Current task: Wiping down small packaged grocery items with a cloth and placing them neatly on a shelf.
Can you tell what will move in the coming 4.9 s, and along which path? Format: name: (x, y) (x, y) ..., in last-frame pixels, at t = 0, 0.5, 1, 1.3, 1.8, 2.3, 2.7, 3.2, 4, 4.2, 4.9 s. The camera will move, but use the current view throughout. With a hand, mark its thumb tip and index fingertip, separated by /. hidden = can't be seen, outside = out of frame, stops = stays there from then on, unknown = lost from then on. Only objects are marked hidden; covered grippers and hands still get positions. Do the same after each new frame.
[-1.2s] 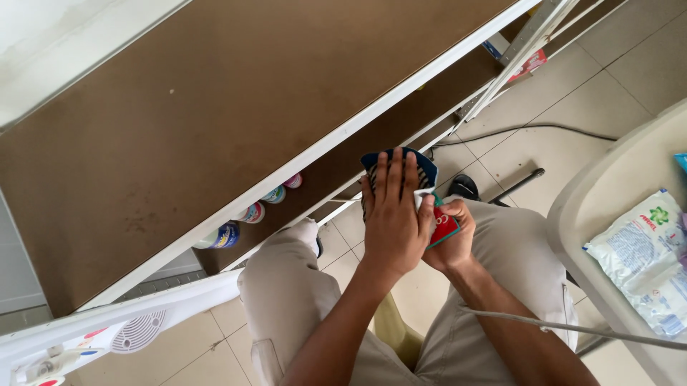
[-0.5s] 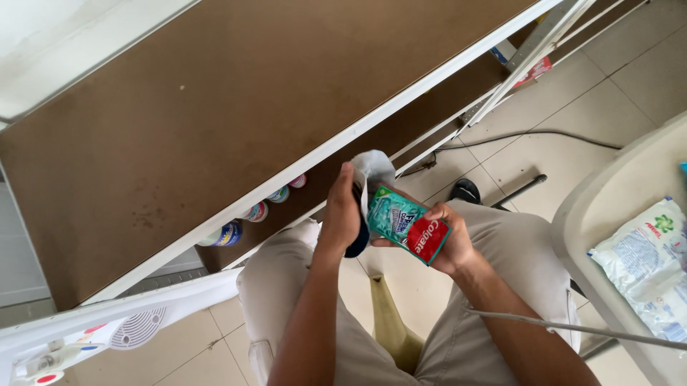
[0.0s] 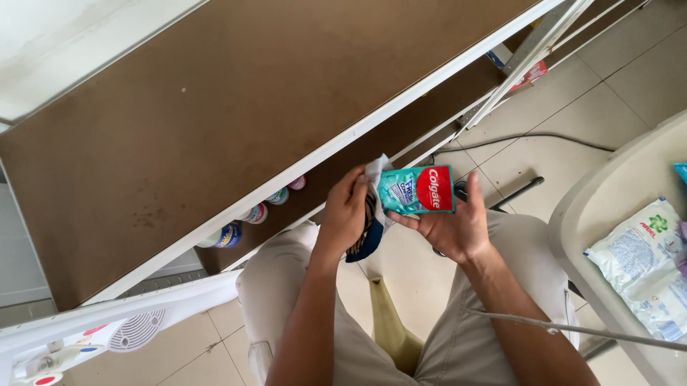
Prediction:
red and teal Colgate sachet: (415, 190) (426, 184) (446, 169) (442, 173) (429, 183) (432, 179) (432, 174) (423, 183) (440, 178) (429, 187) (420, 171)
navy striped cloth with grey underside: (368, 211) (382, 215) (388, 204) (381, 203) (398, 200) (402, 209) (405, 216) (388, 217) (384, 222) (373, 190) (419, 202)
left hand: (364, 177)/(378, 170) (356, 180)/(380, 187) (369, 181)/(391, 182) (369, 177)/(389, 171) (412, 186)/(399, 175) (413, 185)/(407, 187) (412, 185)/(404, 202) (414, 217)/(395, 178) (388, 192)/(386, 196) (370, 183)/(374, 174) (449, 234)/(449, 187)
right hand: (481, 174)/(408, 176) (419, 188)/(431, 188) (435, 176)/(443, 178) (433, 180)/(441, 178) (415, 194)/(422, 195) (422, 195)/(424, 193) (422, 186)/(428, 182) (418, 186)/(418, 177) (456, 213)/(442, 173) (451, 212)/(435, 183) (478, 186)/(433, 179)

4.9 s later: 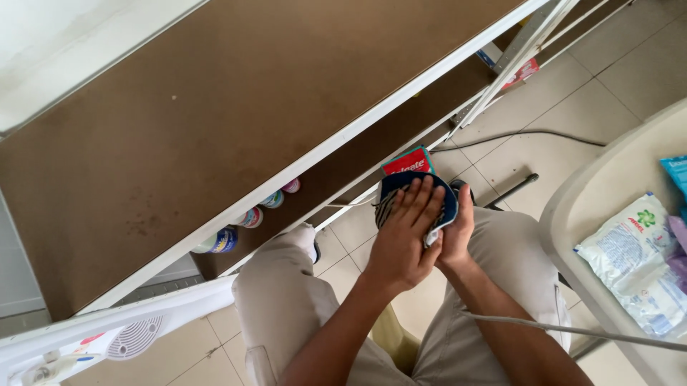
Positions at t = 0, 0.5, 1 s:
red and teal Colgate sachet: (413, 172) (422, 176) (421, 193)
navy striped cloth with grey underside: (413, 203) (419, 211) (374, 216)
left hand: (443, 235)/(442, 188) (439, 247)/(456, 215) (372, 186)/(375, 185)
right hand: (472, 185)/(427, 179) (474, 197)/(465, 171) (454, 202)/(428, 192)

